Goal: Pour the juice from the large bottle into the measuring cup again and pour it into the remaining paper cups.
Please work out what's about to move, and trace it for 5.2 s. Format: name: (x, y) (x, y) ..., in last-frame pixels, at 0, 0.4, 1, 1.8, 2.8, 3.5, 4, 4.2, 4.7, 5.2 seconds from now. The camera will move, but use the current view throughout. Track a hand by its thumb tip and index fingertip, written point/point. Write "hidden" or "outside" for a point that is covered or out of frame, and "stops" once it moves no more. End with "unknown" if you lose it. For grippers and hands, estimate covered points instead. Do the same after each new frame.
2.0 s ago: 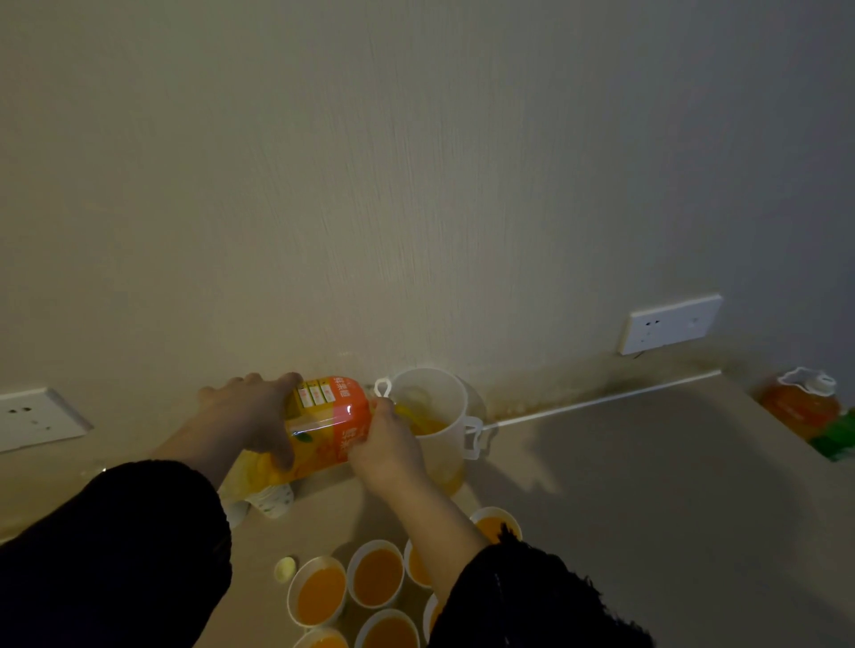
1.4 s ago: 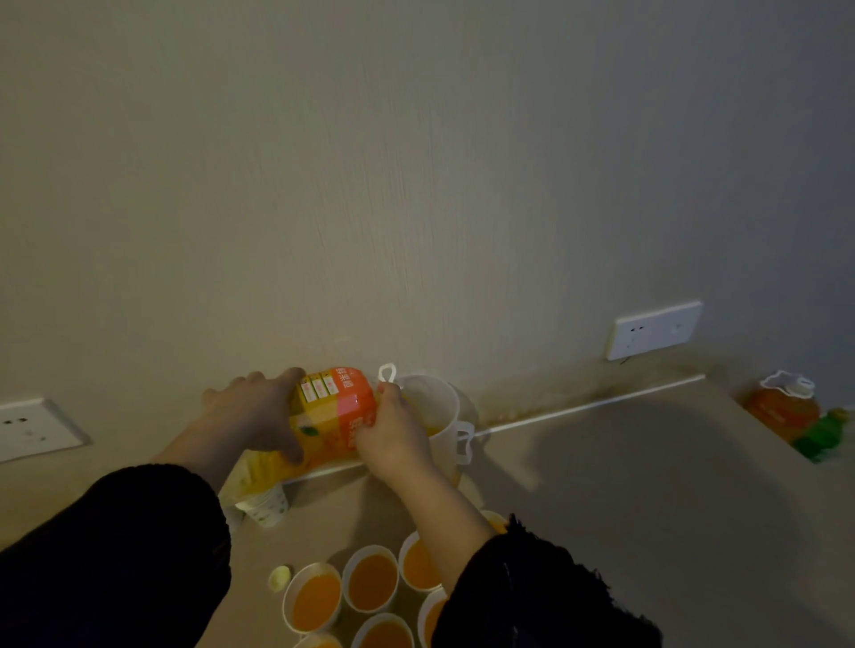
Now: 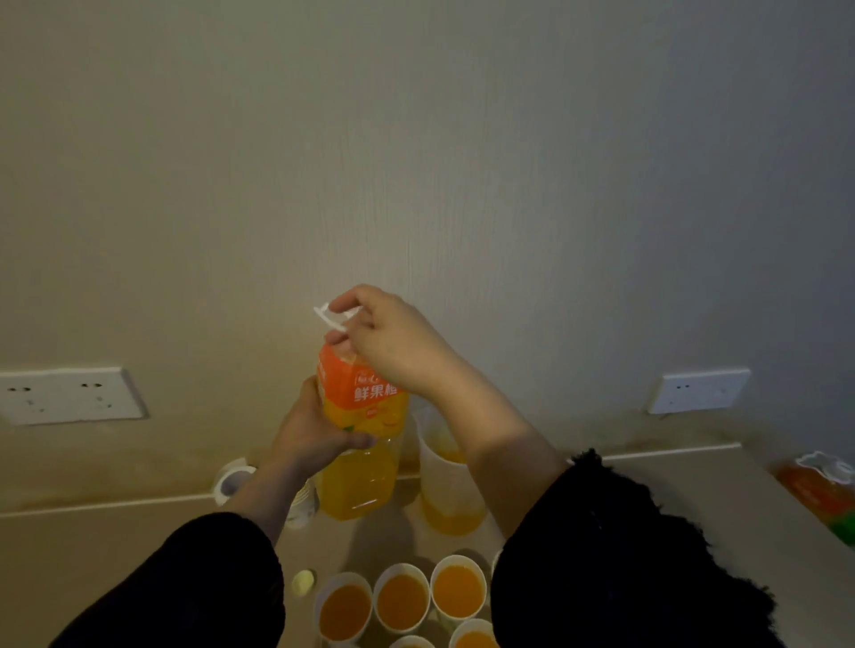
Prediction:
large orange juice bottle: (361, 421) (365, 447) (371, 456) (364, 452) stops
clear plastic measuring cup: (448, 474) (448, 474) (448, 474) (448, 474) (448, 474) (455, 464) (464, 464) (474, 444) (545, 432) (619, 565)
left hand: (384, 444)/(335, 380) (377, 475)/(340, 415) (383, 485)/(355, 430) (351, 470)/(309, 441) (393, 528)/(391, 517) (368, 540)/(376, 524) (387, 540)/(396, 520) (395, 549)/(400, 528) (427, 524)/(431, 502) (475, 562)/(450, 544)
right hand: (352, 324)/(327, 306) (465, 346)/(451, 345) (470, 393)/(460, 393) (445, 405)/(436, 406) (518, 424)/(513, 435) (500, 459)/(503, 473) (510, 449)/(522, 457) (525, 423)/(540, 436) (607, 394)/(639, 418) (724, 528)/(778, 581)

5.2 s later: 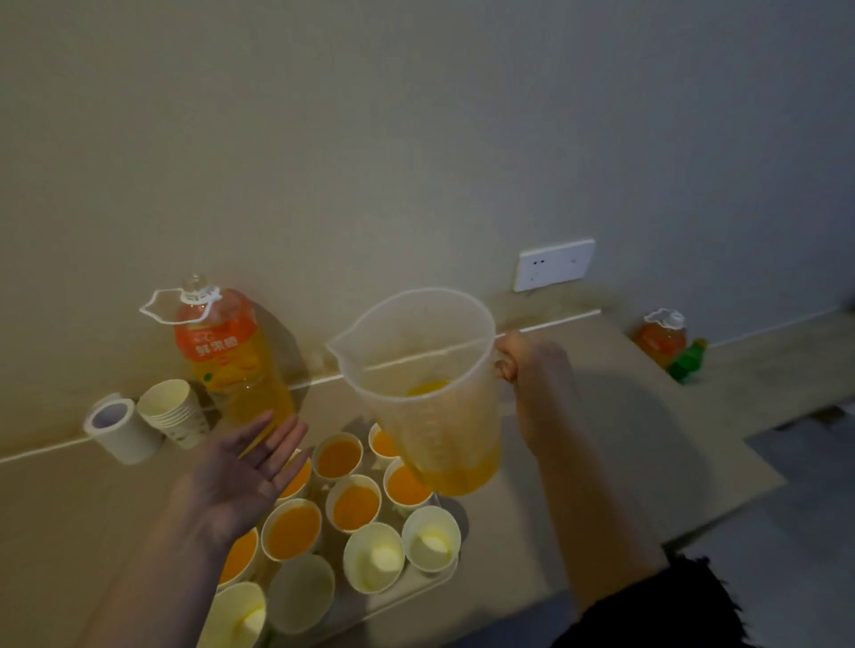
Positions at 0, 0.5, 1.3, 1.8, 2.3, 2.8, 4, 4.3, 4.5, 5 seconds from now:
clear plastic measuring cup: (430, 393) (490, 465) (497, 469) (517, 499) stops
left hand: (291, 408)/(283, 405) (272, 451)/(285, 437) (296, 454)/(300, 441) (295, 492)/(306, 475) (300, 493)/(293, 477) (295, 501)/(285, 474) (299, 501)/(287, 493) (295, 524)/(286, 496) unknown
right hand: (497, 342)/(516, 365) (564, 421)/(584, 464) (548, 424)/(564, 443) (538, 448)/(563, 459) (524, 452)/(552, 469) (518, 455)/(543, 470) (513, 454)/(539, 478) (512, 457)/(539, 480) (511, 455)/(536, 477) (509, 454)/(533, 475)

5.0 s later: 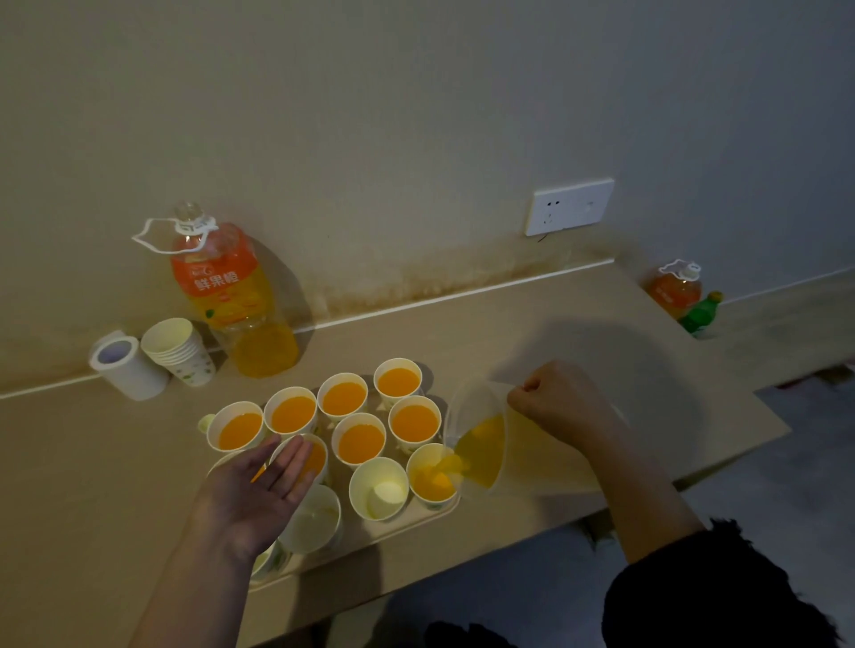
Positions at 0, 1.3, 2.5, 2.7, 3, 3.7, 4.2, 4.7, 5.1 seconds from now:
clear plastic measuring cup: (518, 440) (519, 437) (515, 430) (503, 423) (470, 412) (444, 412) stops
left hand: (291, 450)/(294, 434) (283, 448)/(289, 432) (285, 440)/(291, 427) (277, 440)/(282, 426) (252, 452)/(260, 437) (221, 470)/(228, 457) (223, 468)/(230, 453) (227, 464)/(234, 449) (227, 463)/(235, 447)
right hand: (516, 392)/(541, 412) (515, 390)/(540, 413) (530, 382)/(555, 396) (522, 374)/(552, 388) (480, 357)/(512, 371) (442, 364)/(465, 372) (440, 363)/(463, 371) (441, 364)/(464, 377) (436, 365)/(459, 380)

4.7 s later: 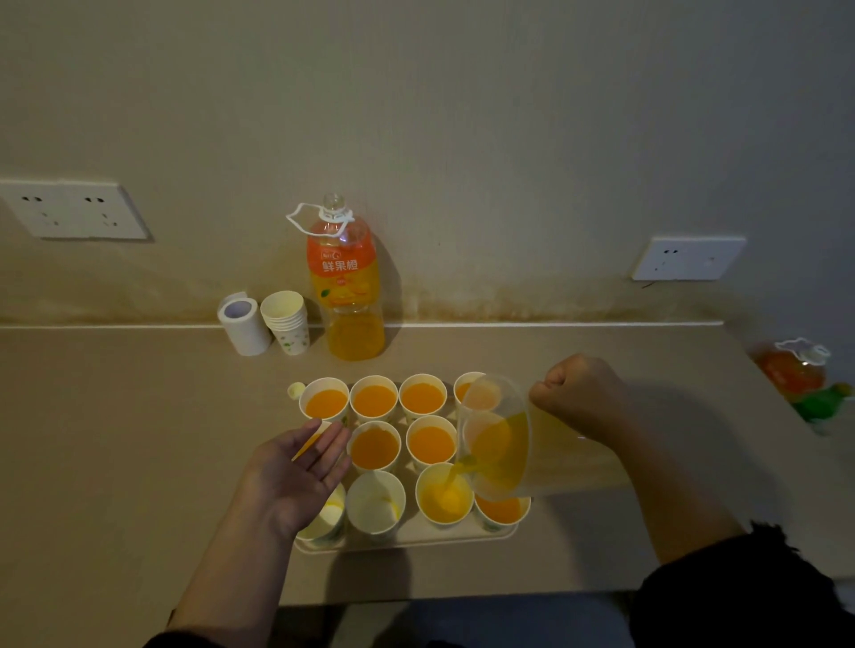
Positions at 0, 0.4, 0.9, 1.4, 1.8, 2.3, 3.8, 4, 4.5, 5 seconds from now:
clear plastic measuring cup: (533, 437) (529, 437) (531, 441) (533, 442) (533, 442) (532, 442) (477, 410) (465, 412) (456, 420) (452, 419)
left hand: (324, 430)/(333, 418) (324, 429)/(333, 416) (327, 429)/(334, 418) (330, 428)/(337, 417) (328, 428)/(335, 417) (327, 429)/(334, 419) (292, 462)/(303, 450) (289, 468)/(299, 457) stops
right hand: (538, 388)/(564, 406) (532, 388)/(558, 407) (532, 389)/(561, 408) (534, 390)/(559, 410) (534, 393)/(560, 410) (535, 392)/(561, 408) (486, 351)/(516, 354) (470, 357)/(500, 357) (451, 366)/(479, 370) (446, 365)/(475, 372)

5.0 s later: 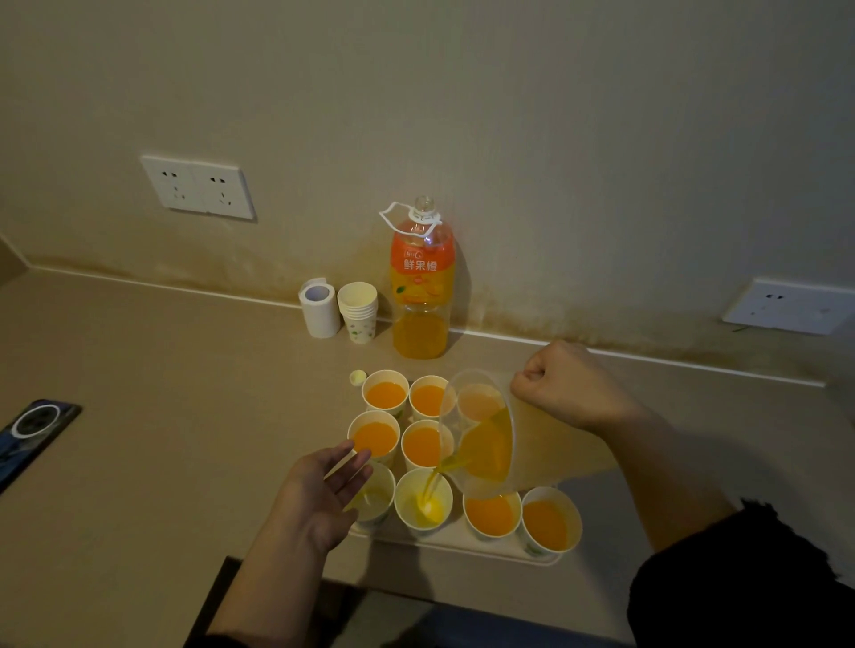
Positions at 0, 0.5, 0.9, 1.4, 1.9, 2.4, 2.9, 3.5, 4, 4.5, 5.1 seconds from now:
clear plastic measuring cup: (518, 432) (517, 429) (517, 427) (515, 432) (514, 435) (515, 436) (515, 435) (515, 431) (530, 422) (507, 409) (467, 398)
left hand: (351, 449)/(363, 443) (353, 444)/(365, 437) (350, 442)/(362, 435) (351, 442)/(363, 435) (351, 445)/(363, 438) (350, 444)/(362, 438) (348, 444)/(362, 438) (353, 440)/(366, 433) (376, 421)/(386, 415) (347, 426)/(356, 417) (341, 476)/(326, 487)
right hand: (518, 378)/(550, 389) (518, 376)/(547, 385) (516, 376)/(544, 384) (515, 380)/(543, 390) (513, 384)/(542, 392) (513, 382)/(542, 391) (516, 381)/(543, 390) (516, 380)/(545, 389) (536, 369)/(566, 379) (524, 352)/(555, 362) (477, 340)/(507, 354)

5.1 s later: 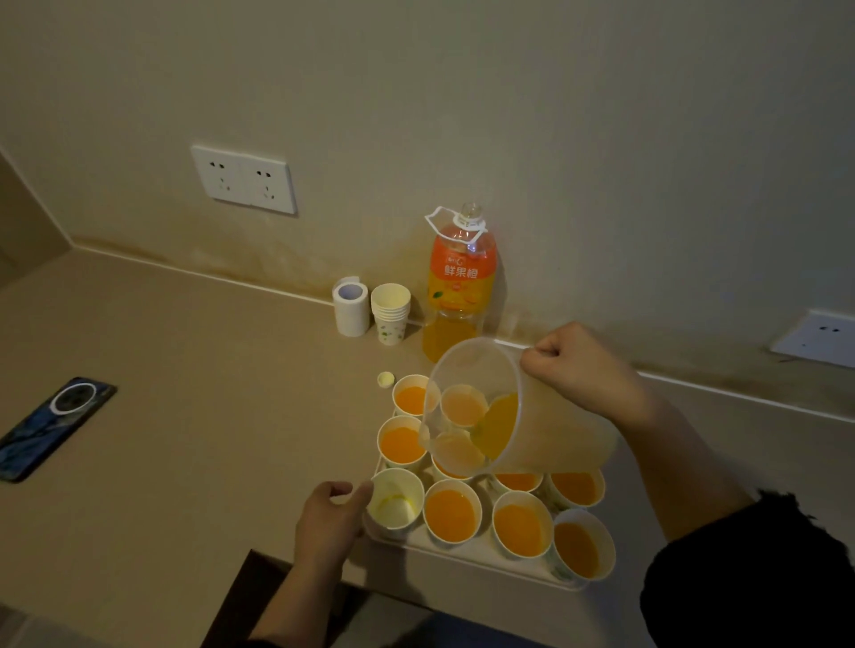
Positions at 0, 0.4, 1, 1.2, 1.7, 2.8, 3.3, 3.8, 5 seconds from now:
clear plastic measuring cup: (513, 414) (508, 415) (486, 425) (482, 429) stops
left hand: (370, 480)/(354, 489) (343, 470)/(351, 481) (318, 451)/(353, 451) (320, 454)/(354, 457) (331, 452)/(362, 459) stops
right hand: (524, 355)/(560, 373) (514, 356)/(549, 376) (482, 369)/(512, 388) (478, 373)/(507, 391) (471, 379)/(499, 396) stops

